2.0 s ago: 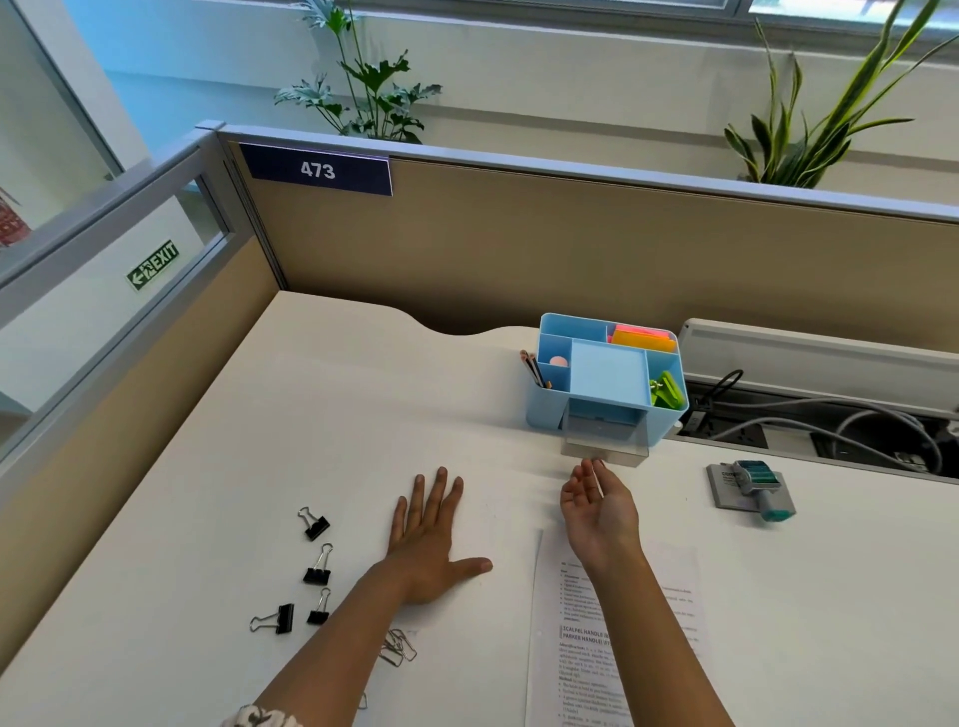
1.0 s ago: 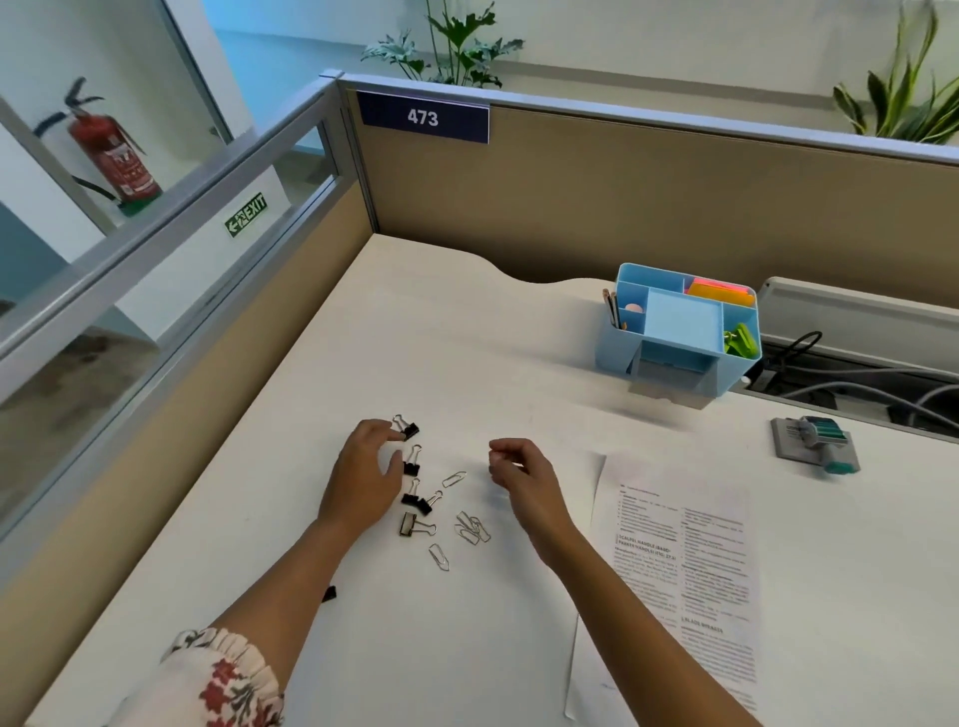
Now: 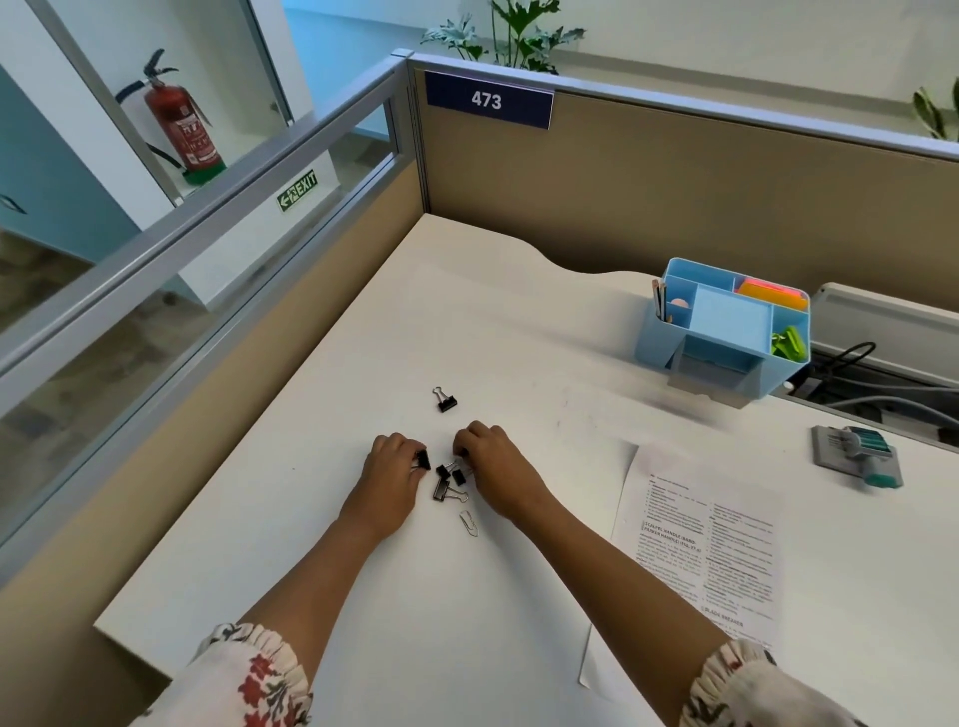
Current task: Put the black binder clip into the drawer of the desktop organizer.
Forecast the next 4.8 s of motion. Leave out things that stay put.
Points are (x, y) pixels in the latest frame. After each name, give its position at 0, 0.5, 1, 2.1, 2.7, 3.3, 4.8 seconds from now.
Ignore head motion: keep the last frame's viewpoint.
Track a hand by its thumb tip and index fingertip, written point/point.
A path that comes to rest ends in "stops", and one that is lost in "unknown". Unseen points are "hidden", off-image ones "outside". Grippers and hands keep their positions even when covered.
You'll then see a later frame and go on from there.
black binder clip: (445, 400) (445, 400) hidden (524, 414) (610, 485) (607, 498) (589, 520)
black binder clip: (463, 453) (524, 463) (600, 453) (715, 361) stops
black binder clip: (421, 460) (518, 455) (595, 445) (709, 364) stops
black binder clip: (442, 472) (442, 472) (442, 472) (442, 472) (442, 472) hidden (580, 504)
black binder clip: (458, 477) (458, 477) (458, 477) (458, 477) (458, 477) hidden (552, 469)
left hand: (420, 466)/(426, 453) (516, 459)/(526, 438) (454, 411)/(458, 386) (520, 412)/(535, 407) (598, 479)/(599, 462) (453, 474)/(467, 468) (569, 484)/(578, 479)
right hand: (487, 456)/(460, 452) (526, 443)/(506, 439) (606, 426)/(585, 421) (733, 391)/(724, 387) (614, 454)/(587, 451) (606, 465)/(587, 466) (577, 483)/(563, 480)

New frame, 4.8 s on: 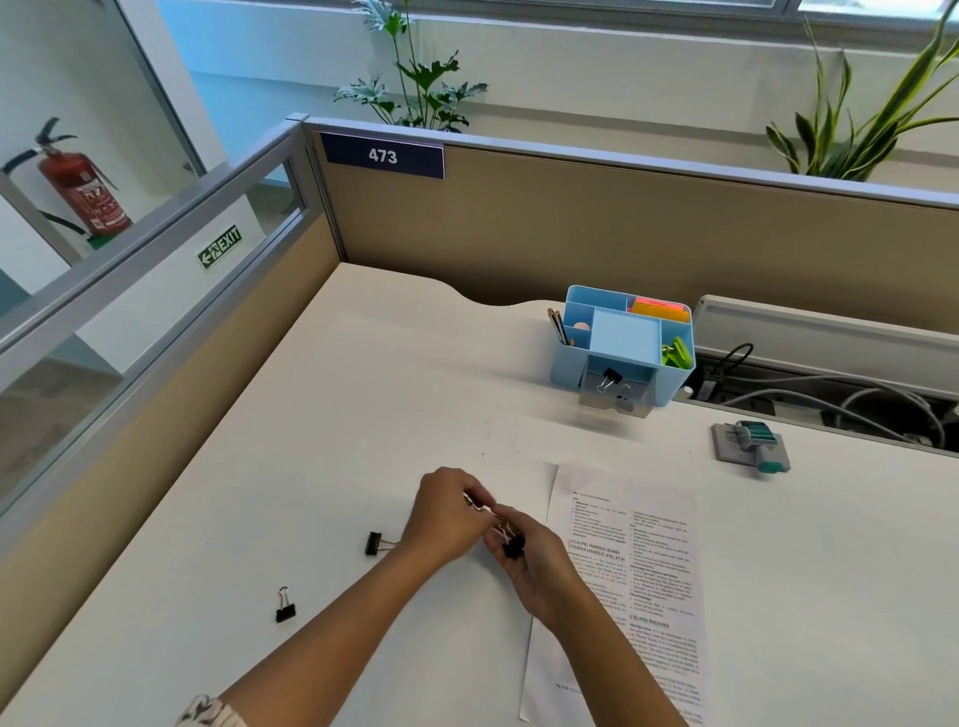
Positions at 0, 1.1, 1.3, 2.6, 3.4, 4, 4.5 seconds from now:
black binder clip: (514, 547) (640, 386) (613, 376) hidden hidden hidden hidden
black binder clip: (505, 532) (629, 381) (612, 379) hidden hidden hidden hidden
black binder clip: (474, 501) (471, 521) (471, 521) hidden (466, 553) (471, 548) (476, 547)
black binder clip: (375, 543) hidden hidden (374, 545) (446, 554) (458, 546) (469, 542)
left hand: (488, 514)/(496, 507) (431, 499)/(436, 492) (422, 497)/(427, 493) (378, 559)/(375, 517) (463, 561)/(461, 533) (294, 616)/(278, 579) (393, 563)/(390, 547)
right hand: (498, 511)/(484, 510) (648, 356)/(636, 366) (646, 362)/(641, 378) (476, 534)/(465, 514) (469, 532)/(442, 534) (479, 523)/(449, 532) (468, 559)/(463, 528)

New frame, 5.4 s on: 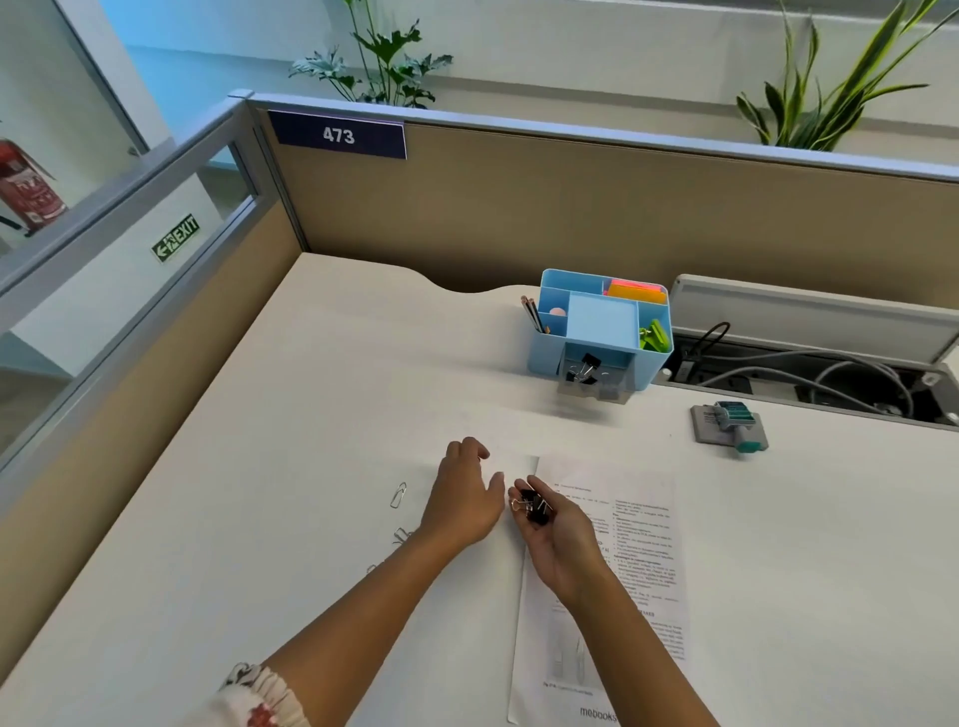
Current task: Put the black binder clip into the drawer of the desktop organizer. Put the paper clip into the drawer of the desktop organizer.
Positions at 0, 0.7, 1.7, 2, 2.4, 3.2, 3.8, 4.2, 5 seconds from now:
clear upper organizer drawer: (595, 379) (595, 379) (596, 360) stops
clear lower organizer drawer: hidden hidden (577, 369) (577, 369) (590, 370) (589, 392) stops
black binder clip: (536, 513) (619, 384) hidden hidden hidden hidden hidden hidden hidden
black binder clip: (539, 505) (621, 380) hidden hidden hidden hidden hidden hidden hidden
black binder clip: (529, 498) (611, 374) hidden hidden hidden hidden hidden hidden hidden
bunch of metal paper clips: (402, 537) (402, 537) (402, 537) (402, 537) (402, 537) (402, 537) (402, 537) (402, 537) (416, 575)
left hand: (501, 468)/(488, 452) (507, 483)/(494, 431) (507, 483)/(495, 432) (507, 483)/(495, 432) (507, 484)/(496, 432) (506, 484)/(495, 432) (479, 499)/(483, 460) (375, 516)/(397, 481) (367, 577)/(379, 551)
right hand: (530, 489)/(520, 482) (629, 366)/(617, 364) (594, 388)/(589, 369) (595, 392)/(587, 369) (587, 406)/(598, 363) (600, 439)/(591, 394) (531, 482)/(531, 446) (462, 535)/(456, 493) (426, 594)/(408, 567)

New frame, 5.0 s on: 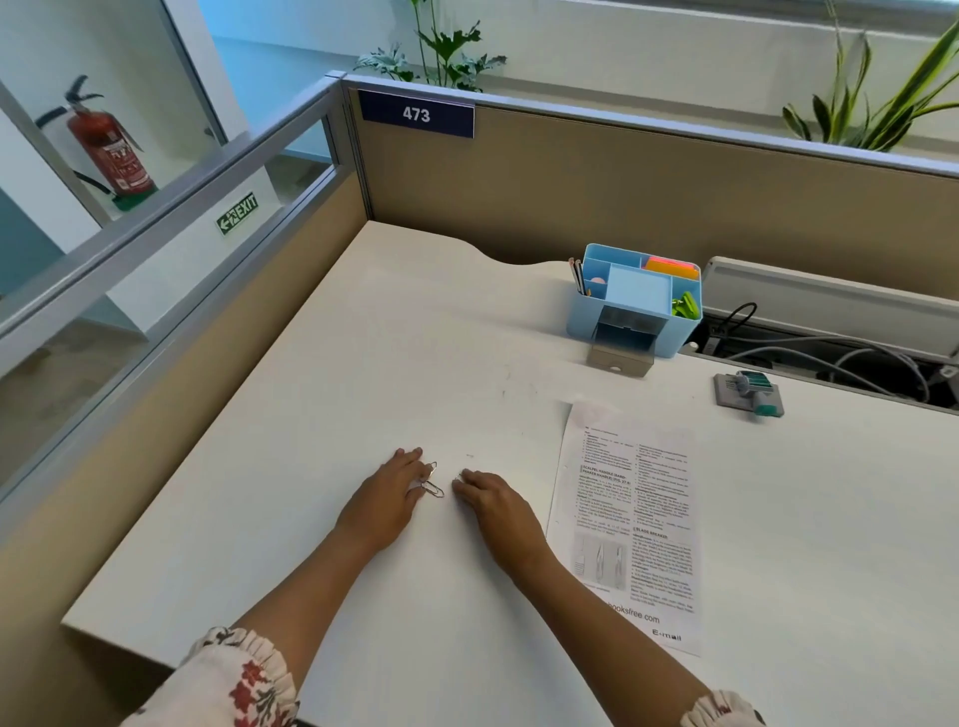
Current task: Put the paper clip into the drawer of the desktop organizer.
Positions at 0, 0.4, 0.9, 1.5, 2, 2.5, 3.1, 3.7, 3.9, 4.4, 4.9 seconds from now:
bunch of metal paper clips: (463, 488) (466, 502) (502, 484) (515, 502) (524, 478) (541, 458) (604, 436) (623, 421) (624, 418) (645, 378) (648, 354)
silver paper clip: (430, 469) (433, 477) (438, 485) (447, 489) (512, 458) (521, 428) (600, 351) stops
metal paper clip: (432, 489) (435, 494) (439, 495) (445, 494) (513, 462) (524, 430) (602, 353) (609, 349) stops
left hand: (420, 481)/(430, 465) (421, 487)/(426, 484) (438, 494)/(430, 489) (446, 497)/(439, 498) (514, 459)/(512, 458) (525, 425)/(528, 429) (607, 345)/(600, 345) (603, 321)/(601, 322) (580, 355)/(579, 354) (559, 421)/(554, 377) (559, 424)/(555, 380)
right hand: (470, 500)/(455, 479) (484, 503)/(473, 501) (502, 494)/(497, 480) (511, 501)/(501, 482) (527, 464)/(506, 458) (535, 441)/(523, 428) (603, 418)/(590, 412) (627, 407)/(613, 398) (626, 408)/(616, 394) (643, 368)/(634, 359) (655, 343)/(651, 339)

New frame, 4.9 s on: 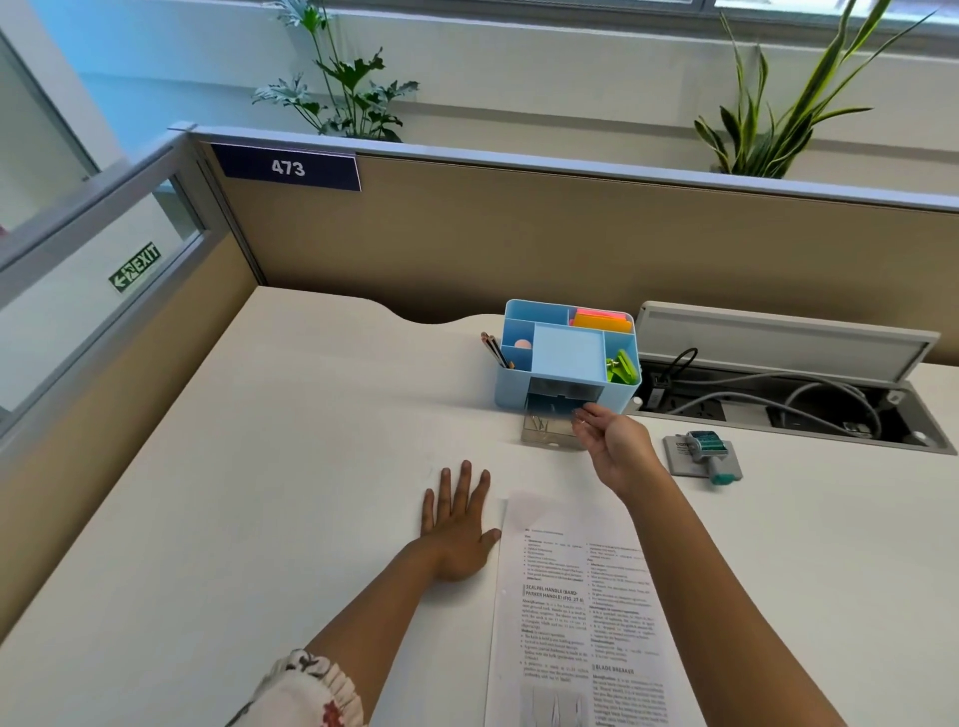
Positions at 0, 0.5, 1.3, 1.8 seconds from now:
clear lower organizer drawer: (556, 430) (556, 430) (556, 419) (558, 408)
right hand: (592, 420)/(588, 410) (605, 421)/(591, 398) (580, 441)/(562, 421) (572, 434)/(550, 424)

